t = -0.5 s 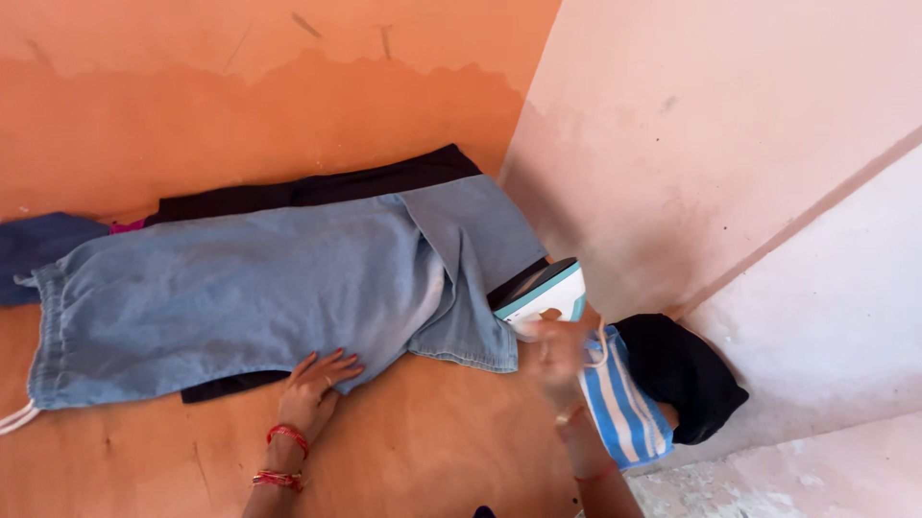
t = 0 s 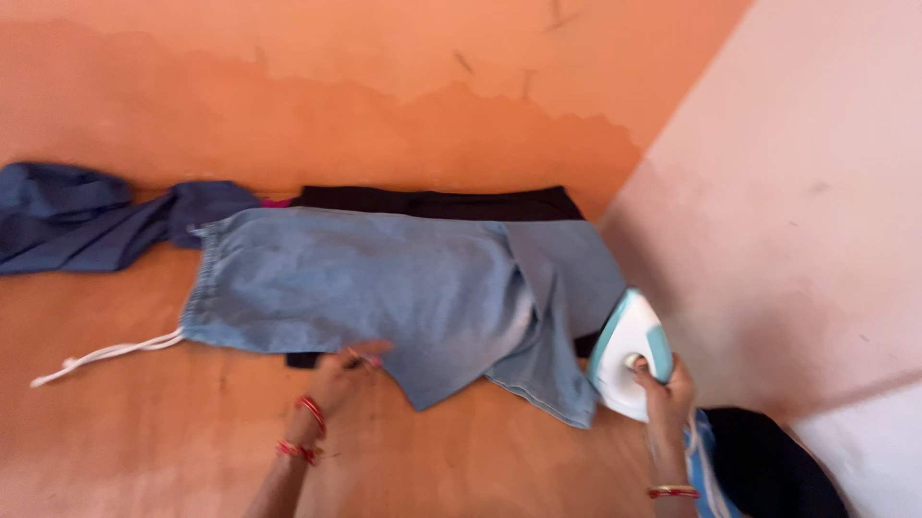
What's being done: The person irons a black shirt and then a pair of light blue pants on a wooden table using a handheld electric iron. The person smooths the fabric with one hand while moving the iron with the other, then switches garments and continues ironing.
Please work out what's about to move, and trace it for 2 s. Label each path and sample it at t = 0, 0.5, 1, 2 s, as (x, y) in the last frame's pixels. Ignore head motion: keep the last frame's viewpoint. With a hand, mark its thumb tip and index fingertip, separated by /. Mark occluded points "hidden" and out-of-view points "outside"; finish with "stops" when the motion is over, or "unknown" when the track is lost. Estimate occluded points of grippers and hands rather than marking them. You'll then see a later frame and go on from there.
white and teal electric iron: (631, 357) (429, 334) (312, 315) (403, 326)
left hand: (377, 362)/(384, 349) (265, 339)/(260, 336) (242, 339)/(212, 318) (284, 258)/(276, 235)
right hand: (633, 362)/(643, 361) (421, 323)/(440, 303) (289, 308)/(300, 290) (386, 317)/(398, 307)

